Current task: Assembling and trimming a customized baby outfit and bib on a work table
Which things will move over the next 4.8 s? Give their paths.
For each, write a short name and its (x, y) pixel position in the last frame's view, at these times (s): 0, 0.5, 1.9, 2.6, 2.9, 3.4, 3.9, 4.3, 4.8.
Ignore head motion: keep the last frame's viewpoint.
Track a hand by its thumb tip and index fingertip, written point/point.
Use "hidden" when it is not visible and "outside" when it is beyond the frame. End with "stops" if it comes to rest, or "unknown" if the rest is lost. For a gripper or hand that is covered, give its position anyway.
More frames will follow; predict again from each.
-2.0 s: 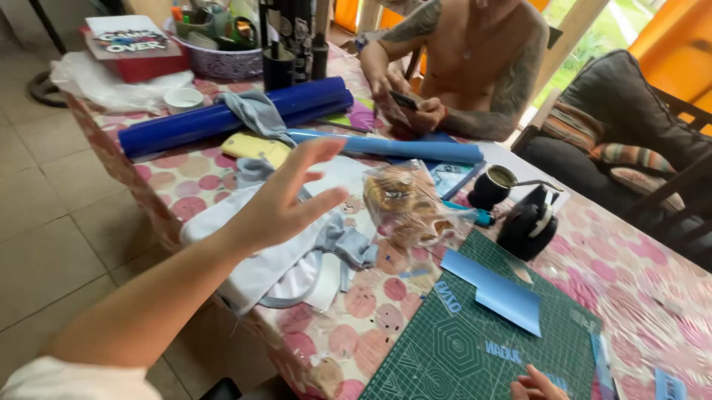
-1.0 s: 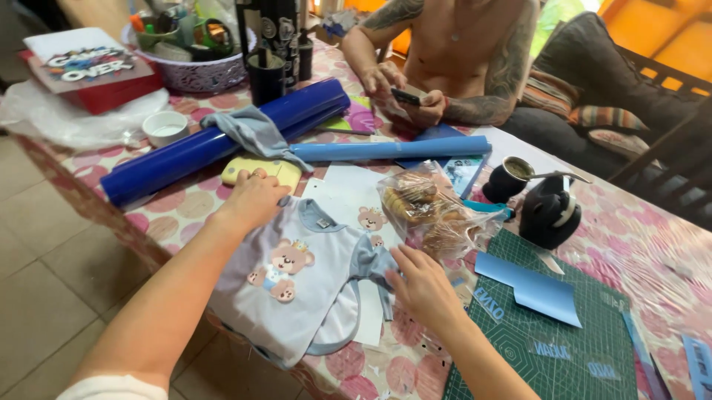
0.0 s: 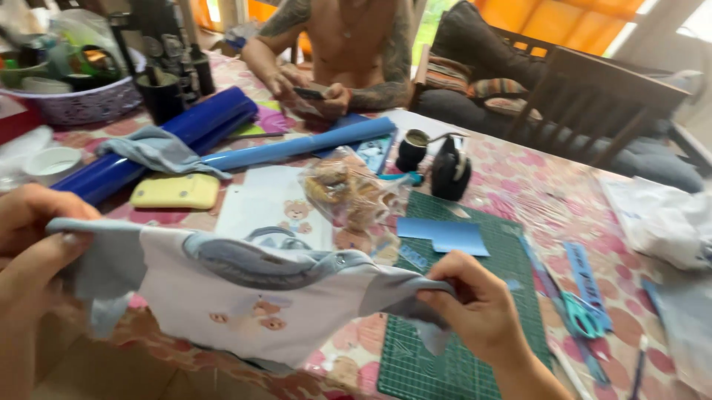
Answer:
white and blue baby onesie with bear print: (254, 306) (462, 388) (435, 341) (438, 311) stops
black tape dispenser: (449, 169) (449, 169) (449, 169) (449, 169) (449, 169) (451, 166) (499, 166) (525, 190) (542, 220)
left hand: (87, 232)/(87, 229) (347, 298)/(347, 298) (424, 351)/(439, 314) (450, 287)/(454, 256) (452, 221)/(443, 192) (440, 228)/(437, 207) (458, 226)/(454, 204) (538, 208)/(502, 187) (567, 229)/(518, 215)
right hand: (423, 291)/(430, 287) (686, 392)/(695, 383) (457, 342)/(453, 307) (474, 262)/(467, 247) (472, 215)/(480, 199) (438, 170)/(478, 148) (495, 167)/(534, 161) (521, 203)/(568, 194) (548, 231)/(577, 215)

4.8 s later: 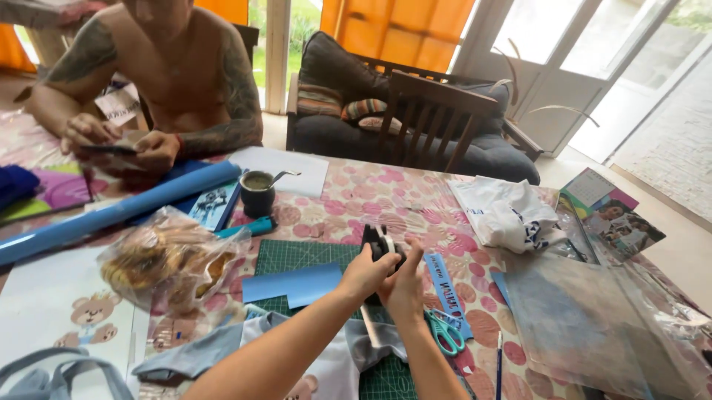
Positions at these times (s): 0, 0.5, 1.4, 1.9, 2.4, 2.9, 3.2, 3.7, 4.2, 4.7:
black tape dispenser: (382, 250) (367, 256) (338, 250) (335, 269) (333, 272) (335, 269) (336, 271) (329, 272) stops
small piece of tape: hidden hidden hidden hidden hidden hidden hidden (386, 281) (284, 367) (267, 360)
left hand: (400, 257)/(365, 246) (389, 268)/(347, 223) (336, 258)/(322, 225) (321, 282)/(329, 245) (319, 284)/(340, 245) (322, 281)/(349, 248) (323, 283)/(349, 247) (276, 346)/(289, 327) outside/(284, 388) outside
right hand: (380, 266)/(402, 242) (384, 279)/(393, 243) (401, 281)/(413, 256) (367, 248)/(360, 241) (367, 244)/(371, 245) (370, 248)/(377, 242) (374, 262)/(379, 257) (387, 300)/(382, 296) (287, 362)/(284, 360) (270, 375)/(267, 357)

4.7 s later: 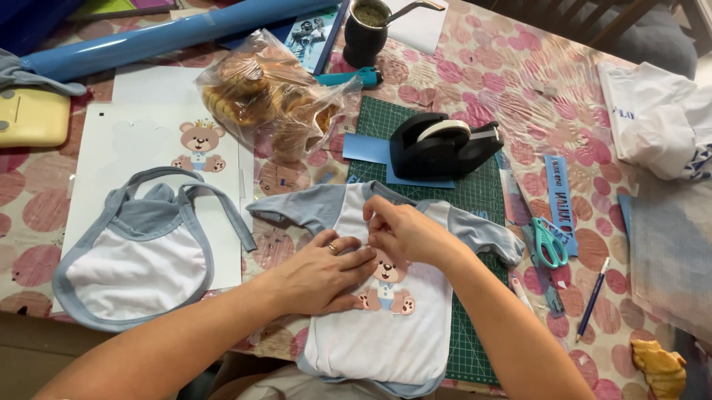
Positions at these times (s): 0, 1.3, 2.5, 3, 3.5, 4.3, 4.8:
blue ENZO name decal: (355, 178) (355, 178) (355, 178) (355, 178) (358, 175) (395, 195) (396, 330)
left hand: (364, 308)/(376, 265) (341, 334)/(359, 295) (323, 384)/(340, 329) (329, 344)/(342, 296) (349, 177)/(354, 168) (367, 193)/(369, 182) (384, 317)/(385, 315)
right hand: (372, 239)/(371, 223) (430, 315)/(439, 298) (450, 375)/(447, 374) (449, 340)/(449, 333) (434, 225)/(436, 202) (465, 212)/(467, 195) (412, 292)/(398, 270)

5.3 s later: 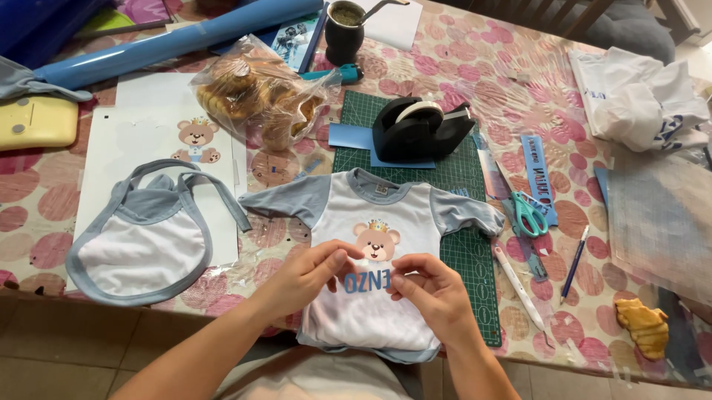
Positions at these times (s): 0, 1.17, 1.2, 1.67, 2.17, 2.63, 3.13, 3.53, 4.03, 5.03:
blue ENZO name decal: (368, 281) (377, 282) (378, 281) (381, 260) (411, 260) (415, 273) (422, 282) (468, 338) outside outside
teal-handled scissors: (525, 210) (525, 210) (529, 212) (542, 227) (422, 330) (423, 328) (438, 347) (450, 362) outside outside
left hand: (343, 255)/(362, 259) (366, 299)/(376, 272) (366, 297)/(377, 271) (376, 276)/(382, 251) (405, 275)/(415, 249) (409, 288)/(421, 262) (415, 299)/(428, 272) (453, 353)/(472, 325) outside outside
right hand: (395, 281)/(395, 268) (552, 237)/(546, 229) (549, 229)/(544, 222) (538, 245)/(540, 244) (418, 361)/(406, 367) (418, 364)/(408, 367) unknown

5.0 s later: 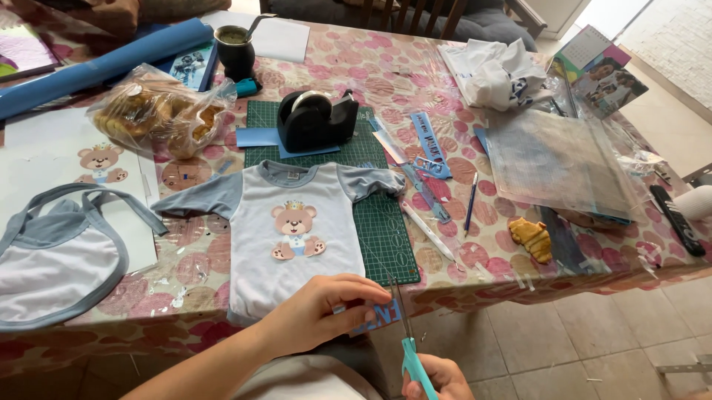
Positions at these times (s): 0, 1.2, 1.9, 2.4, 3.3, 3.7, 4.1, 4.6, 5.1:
blue ENZO name decal: (384, 313) (394, 305) (374, 285) (377, 284) (387, 299) (385, 316) (359, 316) (354, 298) (358, 299)
teal-handled scissors: (409, 349) (447, 323) (386, 338) (388, 338) (395, 335) (445, 325) (437, 331) (380, 348) (386, 346)
left hand: (373, 314)/(391, 305) (380, 330)/(391, 322) (368, 301)/(378, 287) (370, 302)/(379, 288) (381, 323)/(390, 307) (361, 316)/(387, 314) (377, 318)/(376, 321) (371, 298)/(362, 306) (376, 300)/(369, 308)
right hand: (403, 381)/(414, 396) (394, 334)/(416, 307) (378, 370)/(373, 378) (380, 367)/(374, 379) (379, 365)/(382, 374) (405, 348)/(407, 318) (389, 338)/(399, 322) (366, 376)/(371, 387) (369, 380)/(383, 387)

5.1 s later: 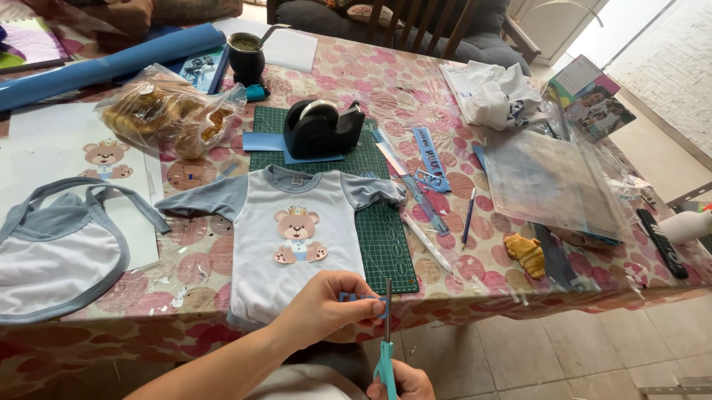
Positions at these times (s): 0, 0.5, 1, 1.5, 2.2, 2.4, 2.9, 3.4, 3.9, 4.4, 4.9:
blue ENZO name decal: (365, 302) (367, 301) (373, 299) (337, 335) (281, 289) (297, 269) (271, 268) (274, 267) (267, 267) (267, 266) (270, 270)
teal-handled scissors: (386, 351) (389, 352) (391, 354) (454, 286) (464, 265) stops
left hand: (383, 304)/(375, 311) (385, 303)/(377, 309) (388, 301)/(378, 308) (341, 345)/(342, 344) (275, 303)/(276, 286) (248, 311)/(258, 298) (245, 298)/(246, 283) (251, 291)/(251, 275) (249, 295)/(248, 279) stops
right hand: (368, 384)/(381, 392) (373, 376)/(378, 393) (374, 379)/(385, 392) (454, 315)/(474, 309) (311, 296)/(308, 293) (321, 275)/(317, 275) (290, 274)/(292, 269) (295, 274)/(295, 267) (288, 273)/(291, 267) (304, 285)/(303, 269) (294, 307)/(291, 276)

